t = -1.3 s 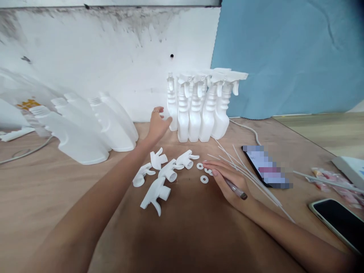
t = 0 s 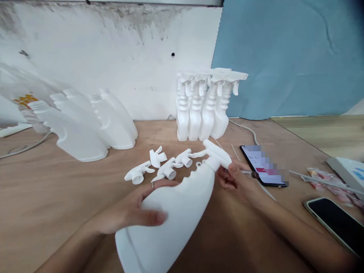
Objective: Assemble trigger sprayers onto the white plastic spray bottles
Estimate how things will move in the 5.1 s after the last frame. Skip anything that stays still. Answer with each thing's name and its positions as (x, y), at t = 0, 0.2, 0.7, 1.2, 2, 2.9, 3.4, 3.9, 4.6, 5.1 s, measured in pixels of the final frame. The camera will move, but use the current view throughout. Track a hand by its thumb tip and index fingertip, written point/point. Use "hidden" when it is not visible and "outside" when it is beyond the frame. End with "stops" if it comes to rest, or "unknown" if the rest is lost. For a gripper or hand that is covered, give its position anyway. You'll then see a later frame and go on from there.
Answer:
clear-handled screwdriver: (248, 174) (242, 173) (232, 167) (245, 163) (271, 154) (240, 170) (235, 175) (236, 176) (238, 159) (222, 191)
white plastic bottle: (171, 216) (171, 218) (185, 191) (181, 191) (149, 158) (105, 134) stops
white trigger sprayer head: (216, 155) (217, 159) (230, 150) (236, 151) (266, 136) (214, 153) (209, 157) (212, 156) (224, 138) (196, 164)
thin plastic dip tube: hidden hidden hidden hidden (237, 132) (244, 225) (256, 225) (257, 220) (255, 178) (262, 191)
left hand: (164, 213)/(174, 182) (166, 222)/(177, 186) (178, 231)/(174, 175) (167, 219)/(170, 177) (142, 183)/(129, 152) (132, 161)/(92, 141) (128, 159)/(99, 145) (124, 155)/(110, 151) (151, 182)/(153, 181) (197, 187)/(193, 175)
right hand: (225, 164)/(217, 171) (216, 170)/(222, 181) (224, 153)/(228, 168) (228, 155)/(217, 154) (262, 140)/(255, 134) (218, 163)/(212, 162) (212, 168)/(209, 171) (213, 169)/(209, 167) (226, 151)/(223, 137) (208, 175)/(200, 161)

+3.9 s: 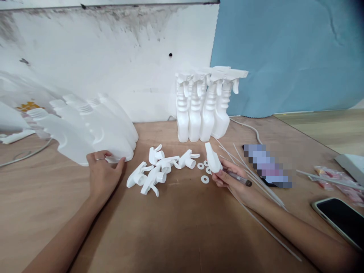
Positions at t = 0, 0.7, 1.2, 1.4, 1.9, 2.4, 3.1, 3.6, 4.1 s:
clear-handled screwdriver: (239, 178) (241, 160) (225, 194) (224, 214) (230, 206) (233, 204) (226, 196) (222, 222) (237, 186)
white trigger sprayer head: (213, 159) (226, 139) (197, 169) (182, 185) (179, 186) (179, 185) (179, 192) (178, 182) (187, 193)
thin plastic dip tube: (263, 224) (259, 180) (267, 193) hidden hidden hidden hidden hidden hidden
white ring gasket: hidden hidden hidden hidden (186, 186) (185, 191) (184, 198) (192, 179) (203, 169)
left hand: (125, 158)/(111, 154) (151, 185)/(153, 185) (199, 191)/(195, 178) (191, 188)/(187, 178) (180, 175)/(182, 183) (185, 181)/(182, 184) (182, 183)/(179, 189) (180, 176)/(182, 177) (192, 200)/(190, 179)
right hand: (215, 171)/(211, 169) (228, 152)/(225, 137) (210, 177)/(202, 163) (204, 202)/(195, 178) (202, 197)/(201, 194) (205, 186)/(209, 200) (202, 189)/(196, 195) (196, 207)/(191, 180) (215, 168)/(209, 164)

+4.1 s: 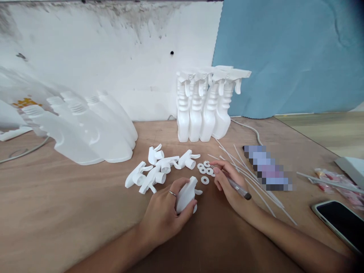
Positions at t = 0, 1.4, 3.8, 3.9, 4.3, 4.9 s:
clear-handled screwdriver: (238, 188) (241, 183) (301, 148) (280, 148) (250, 161) (256, 155)
white trigger sprayer head: (187, 195) hidden (180, 188) stops
white trigger sprayer head: hidden hidden (271, 127) (248, 135) (226, 152) (230, 145)
thin plastic dip tube: hidden hidden (284, 198) (289, 196) (269, 197) (271, 198)
right hand: (215, 169)/(210, 165) (220, 171)/(210, 174) (278, 131)/(262, 134) (256, 141)/(252, 148) (229, 158)/(227, 163) (233, 149)/(238, 157)

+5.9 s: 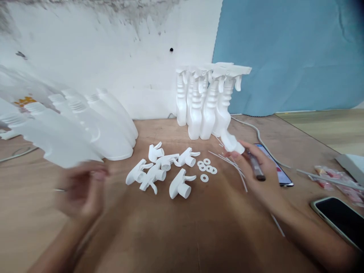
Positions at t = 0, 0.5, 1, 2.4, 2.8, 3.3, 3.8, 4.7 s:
clear-handled screwdriver: (255, 165) (227, 187) (224, 202) (243, 209) (241, 199) (229, 236) (244, 195) (246, 182)
white trigger sprayer head: (231, 143) (202, 167) (190, 178) (182, 189) (184, 196) (180, 187) (188, 200) (187, 195)
white ring gasket: hidden hidden hidden (191, 193) (190, 203) (193, 188) (207, 173) (207, 173)
left hand: (104, 175)/(107, 171) (198, 198)/(203, 199) (192, 192)/(190, 175) (183, 179)/(182, 202) (185, 184)/(185, 201) (179, 178)/(181, 193) (192, 205)/(187, 198) (188, 110)/(181, 102)
right hand: (232, 153)/(232, 142) (207, 178)/(208, 166) (204, 195)/(201, 176) (215, 197)/(215, 205) (216, 195)/(221, 207) (209, 215)/(194, 192) (223, 175)/(210, 168) (223, 164)/(217, 164)

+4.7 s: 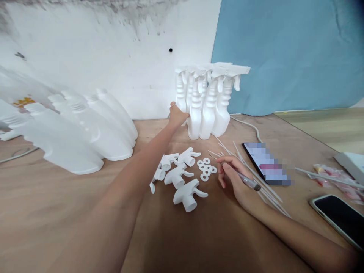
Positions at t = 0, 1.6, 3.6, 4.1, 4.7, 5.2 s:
clear-handled screwdriver: (246, 180) hidden (253, 177) (262, 161) (270, 148) (268, 146)
white plastic bottle: (181, 104) (182, 227) (149, 230) (110, 178) (86, 145) (89, 146)
white trigger sprayer head: (181, 73) (231, 160) (233, 154) (269, 126) (235, 138) (231, 138)
thin plastic dip tube: hidden hidden hidden (234, 136) (264, 200) (256, 200)
left hand: (188, 110)/(180, 102) (160, 223)/(180, 195) unknown

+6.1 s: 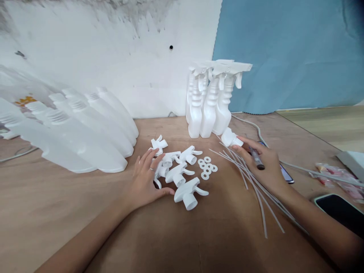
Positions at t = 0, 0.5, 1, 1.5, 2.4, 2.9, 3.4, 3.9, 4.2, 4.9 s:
clear-handled screwdriver: (255, 157) (237, 191) (236, 202) (238, 220) (236, 219) (243, 207) (233, 225) (234, 216) (246, 191) (237, 191)
white trigger sprayer head: (160, 169) (152, 168) stops
white trigger sprayer head: (188, 193) (191, 189) (179, 186) stops
white trigger sprayer head: (230, 138) (204, 165) (201, 172) (179, 187) (176, 189) (181, 200) (175, 200) (161, 189) (157, 188) (162, 186)
white trigger sprayer head: (145, 164) (152, 153) stops
white ring gasket: hidden hidden hidden (187, 193) (184, 191) (192, 204) (181, 201) (198, 177) (209, 166) (201, 178)
left hand: (174, 192)/(166, 155) (190, 219)/(196, 199) (180, 200)/(183, 202) (173, 191)/(174, 172) (174, 191)/(173, 175) (180, 198)/(184, 190) (171, 187)/(178, 190) (164, 192)/(162, 177) (163, 192)/(165, 172) (163, 186)/(168, 169)
right hand: (236, 148)/(234, 139) (211, 174)/(210, 162) (209, 185)/(208, 171) (217, 219)/(204, 180) (211, 214)/(204, 203) (213, 196)/(214, 210) (205, 221)/(192, 198) (216, 201)/(202, 179) (224, 177)/(213, 171) (219, 182)/(222, 194)

